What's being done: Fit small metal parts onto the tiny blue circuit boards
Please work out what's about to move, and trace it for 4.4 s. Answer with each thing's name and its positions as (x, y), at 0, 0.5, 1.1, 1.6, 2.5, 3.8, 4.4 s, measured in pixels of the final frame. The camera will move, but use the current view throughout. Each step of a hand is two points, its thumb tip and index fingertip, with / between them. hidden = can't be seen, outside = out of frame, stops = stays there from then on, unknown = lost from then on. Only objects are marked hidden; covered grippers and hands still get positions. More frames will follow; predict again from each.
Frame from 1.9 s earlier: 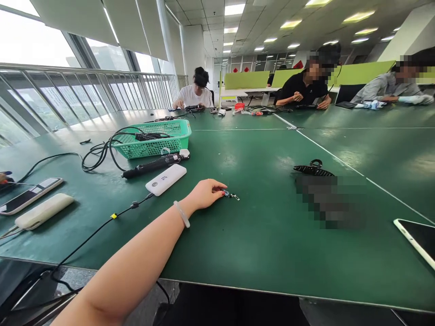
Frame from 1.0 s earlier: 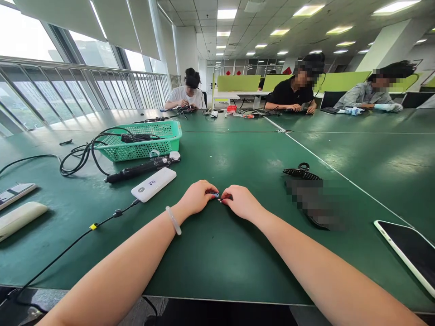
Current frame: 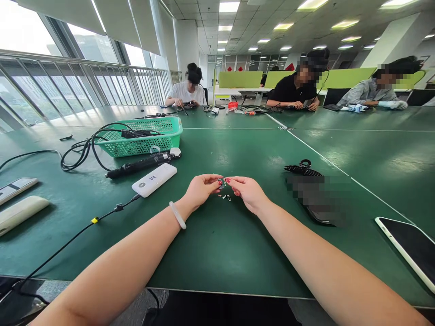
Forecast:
right hand: (226, 179)/(223, 180) (224, 179)/(224, 180) (224, 181)/(223, 182) (228, 193)/(226, 192) (224, 182)/(225, 188) (230, 183)/(224, 189) (231, 184)/(224, 188)

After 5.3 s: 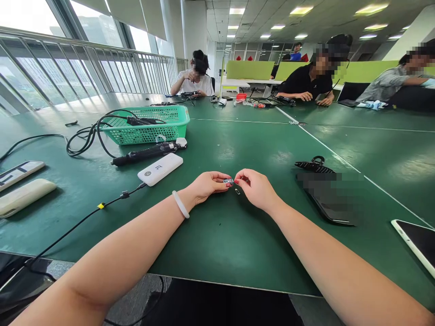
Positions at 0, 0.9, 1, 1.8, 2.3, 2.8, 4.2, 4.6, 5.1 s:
right hand: (238, 179)/(237, 183) (235, 182)/(234, 186) (234, 183)/(235, 186) (234, 184)/(236, 187) (234, 182)/(233, 186) (241, 180)/(236, 180) (236, 183)/(233, 188) (236, 183)/(232, 188) (235, 188)/(231, 186)

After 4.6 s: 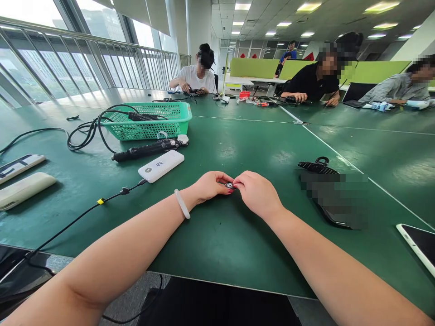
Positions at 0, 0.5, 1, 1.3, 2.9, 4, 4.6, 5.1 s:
left hand: (232, 193)/(235, 185) (232, 191)/(232, 178) (232, 188)/(231, 175) (232, 188)/(231, 175) (165, 183)/(165, 185) (165, 182)/(165, 183) (224, 177)/(226, 183) (228, 168)/(233, 177)
right hand: (238, 182)/(234, 187) (237, 187)/(233, 185) (237, 181)/(234, 178) (237, 181)/(234, 178) (235, 180)/(235, 175) (238, 178)/(234, 176) (240, 178)/(235, 175) (235, 187)/(231, 186)

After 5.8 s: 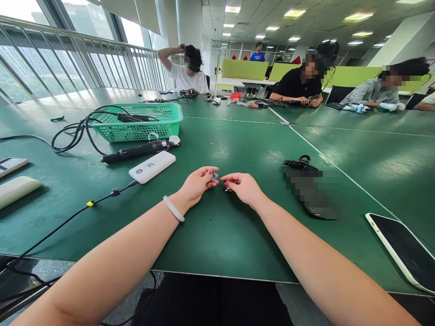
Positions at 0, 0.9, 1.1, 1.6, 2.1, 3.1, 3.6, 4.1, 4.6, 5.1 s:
small silver metal part: hidden hidden hidden hidden hidden hidden (230, 191) (229, 185) (225, 181) hidden
left hand: (213, 172)/(219, 171) (225, 187)/(227, 172) (224, 188)/(227, 174) (225, 189)/(230, 177) (223, 184)/(227, 176) (218, 182)/(219, 175) (219, 185)/(219, 175) (221, 188)/(224, 180) (223, 187)/(220, 179) (221, 182)/(218, 176)
right hand: (225, 183)/(220, 180) (229, 177)/(224, 182) (228, 178)/(224, 185) (227, 179)/(224, 185) (226, 179)/(223, 183) (227, 185)/(227, 191) (234, 186)/(231, 189) (235, 182)/(232, 186) (228, 178)/(227, 184) (225, 187)/(226, 190)

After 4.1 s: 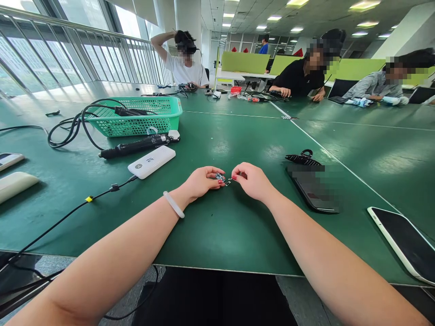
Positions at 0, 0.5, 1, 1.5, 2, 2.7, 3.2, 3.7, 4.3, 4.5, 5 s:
left hand: (222, 183)/(225, 174) (225, 181)/(222, 174) (222, 176)/(219, 170) (222, 184)/(222, 175) (223, 184)/(222, 176) (226, 188)/(228, 183) (226, 189)/(226, 187) (216, 174)/(219, 172) (225, 183)/(220, 175) (224, 182)/(222, 177) (222, 178)/(222, 179)
right hand: (236, 176)/(234, 180) (230, 173)/(229, 178) (227, 181)/(228, 185) (230, 174)/(231, 179) (231, 176)/(232, 180) (230, 179)/(223, 186) (232, 179)/(223, 185) (231, 182)/(227, 184) (229, 175)/(223, 178) (225, 177)/(222, 180) (224, 179)/(221, 179)

